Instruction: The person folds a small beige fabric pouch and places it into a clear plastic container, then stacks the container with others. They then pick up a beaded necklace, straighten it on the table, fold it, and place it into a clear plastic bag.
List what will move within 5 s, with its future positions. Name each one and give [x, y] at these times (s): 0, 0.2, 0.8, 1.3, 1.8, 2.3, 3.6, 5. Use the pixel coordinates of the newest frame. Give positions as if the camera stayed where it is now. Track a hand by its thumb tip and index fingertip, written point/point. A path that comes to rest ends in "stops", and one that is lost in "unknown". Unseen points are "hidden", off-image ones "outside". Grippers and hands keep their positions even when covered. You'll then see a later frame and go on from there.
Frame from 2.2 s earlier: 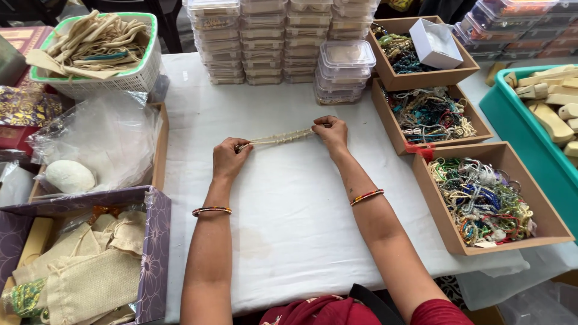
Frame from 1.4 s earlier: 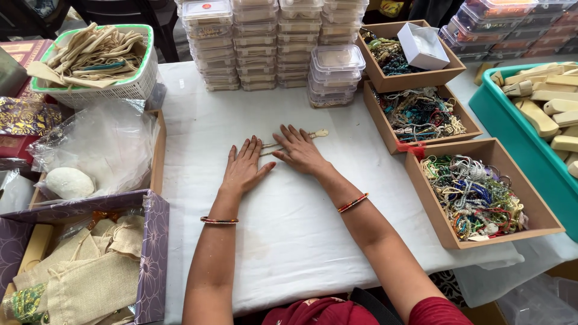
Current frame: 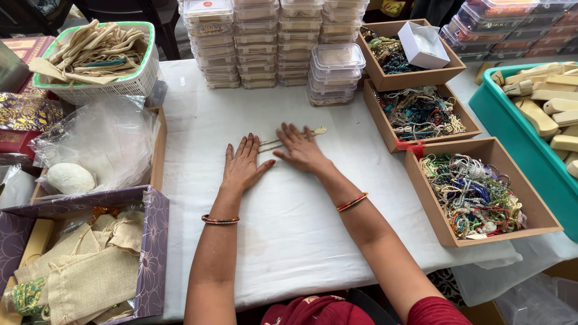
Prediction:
left hand: [276, 162]/[259, 138] [275, 162]/[258, 137] [275, 161]/[258, 137] [257, 152]/[247, 140] [261, 144]/[257, 146] [260, 134]/[267, 137] [266, 141]/[273, 143] [266, 142]/[270, 134]
right hand: [276, 151]/[279, 128] [294, 137]/[303, 118] [285, 142]/[294, 121] [278, 149]/[277, 131] [280, 148]/[280, 128] [273, 150]/[276, 143] [279, 136]/[278, 139] [269, 158]/[263, 148]

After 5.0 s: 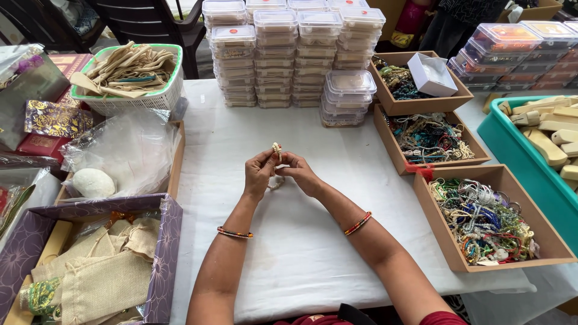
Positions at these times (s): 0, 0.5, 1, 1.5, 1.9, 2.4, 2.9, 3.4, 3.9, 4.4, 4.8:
cream beaded necklace with pendant: [277, 158] [276, 157] [276, 159] [280, 162] [277, 161] [277, 160] [285, 165] [291, 169] [265, 147] [255, 145] [274, 153]
left hand: [276, 154]/[280, 148] [275, 155]/[274, 149] [272, 155]/[270, 151] [275, 159]/[278, 156] [278, 159]/[275, 158] [277, 159]/[272, 160] [281, 163]/[282, 167] [287, 165]/[289, 175] [263, 147]/[272, 151] [260, 147]/[257, 151] [269, 153]/[275, 155]
right hand: [278, 170]/[272, 160] [278, 166]/[277, 162] [278, 168]/[281, 154] [281, 157]/[285, 156] [281, 158]/[281, 158] [283, 160]/[282, 159] [285, 155]/[285, 154] [291, 154]/[292, 152] [279, 162]/[282, 158] [274, 167]/[270, 164] [283, 152]/[282, 149]

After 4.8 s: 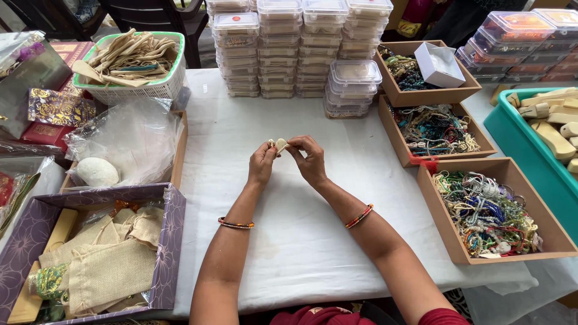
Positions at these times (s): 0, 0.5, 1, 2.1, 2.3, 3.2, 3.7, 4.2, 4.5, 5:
cream beaded necklace with pendant: [279, 146] [285, 157] [280, 155] [281, 153] [280, 152] [281, 154] [284, 153] [284, 153] [286, 154] [280, 154]

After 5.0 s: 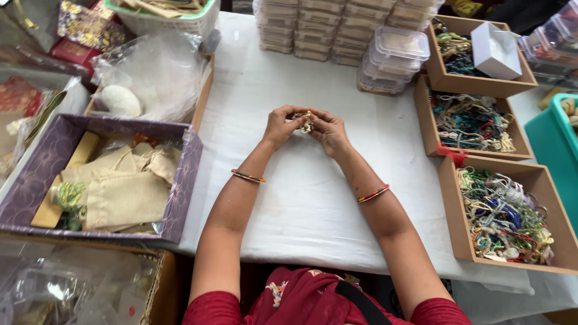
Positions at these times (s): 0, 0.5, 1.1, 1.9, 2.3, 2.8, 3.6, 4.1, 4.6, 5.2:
cream beaded necklace with pendant: [305, 123] [305, 124] [303, 124] [307, 120] [324, 113] [309, 123] [307, 124] [306, 124] [312, 124] [312, 119]
small clear plastic bag: hidden hidden hidden [257, 71] [286, 105] [273, 118] [281, 104] [272, 108] [293, 104] [284, 103]
left hand: [306, 117]/[306, 108] [243, 87]/[222, 73] [198, 84]/[189, 69] [269, 91]/[280, 82] [289, 125]/[292, 123] [295, 125]/[296, 117] [292, 119]/[291, 114] [291, 124]/[301, 114] [300, 131]/[311, 111] [300, 131]/[310, 111]
right hand: [314, 115]/[311, 108] [314, 117]/[311, 112] [312, 117]/[309, 114] [317, 114]/[315, 109] [334, 109]/[333, 103] [317, 118]/[315, 113] [315, 118]/[314, 113] [315, 119]/[313, 113] [311, 125]/[313, 114] [308, 138]/[304, 130]

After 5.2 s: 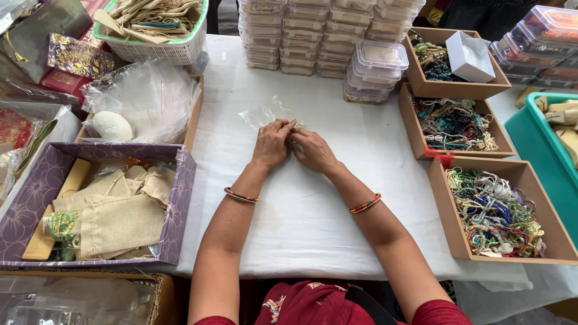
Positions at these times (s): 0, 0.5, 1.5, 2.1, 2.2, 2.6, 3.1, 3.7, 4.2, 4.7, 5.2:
cream beaded necklace with pendant: [296, 129] [295, 131] [295, 130] [315, 140] [306, 139] [305, 137] [297, 134] [295, 135] [291, 146] stops
small clear plastic bag: [268, 115] [269, 115] [285, 117] [312, 120] [308, 121] [308, 120] [303, 110] [303, 115] [308, 115] [311, 123] [311, 126]
left hand: [286, 141]/[294, 121] [286, 142]/[298, 119] [294, 137]/[294, 114] [301, 140]/[287, 114] [299, 139]/[298, 124] [288, 132]/[292, 120] [291, 133]/[295, 129] [280, 121]/[294, 118] [287, 127]/[288, 129] stops
right hand: [294, 147]/[290, 140] [291, 153]/[287, 142] [296, 138]/[298, 135] [335, 104]/[335, 103] [331, 110]/[331, 105] [326, 119]/[326, 116] [317, 124]/[326, 123] [315, 128]/[319, 128] [319, 123]/[331, 101] [327, 131]/[324, 123] [333, 125]/[331, 123]

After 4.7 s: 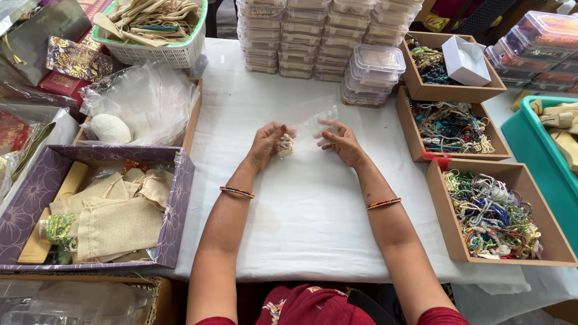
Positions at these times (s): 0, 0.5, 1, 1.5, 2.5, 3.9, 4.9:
cream beaded necklace with pendant: [284, 145] [288, 146] [287, 148] [286, 145] [298, 134] [299, 152] [293, 148]
small clear plastic bag: [309, 125] [309, 128] [310, 135] [308, 139] [315, 113] [303, 142] [299, 139]
left hand: [284, 126]/[287, 132] [287, 129]/[295, 130] [289, 137]/[293, 129] [283, 134]/[290, 132] [299, 138]/[296, 121] [294, 137]/[299, 135] [292, 137]/[294, 133]
right hand: [325, 132]/[322, 124] [330, 127]/[328, 124] [325, 134]/[324, 128] [329, 131]/[330, 131] [310, 131]/[309, 130] [307, 141]/[305, 137] [303, 143]/[303, 133]

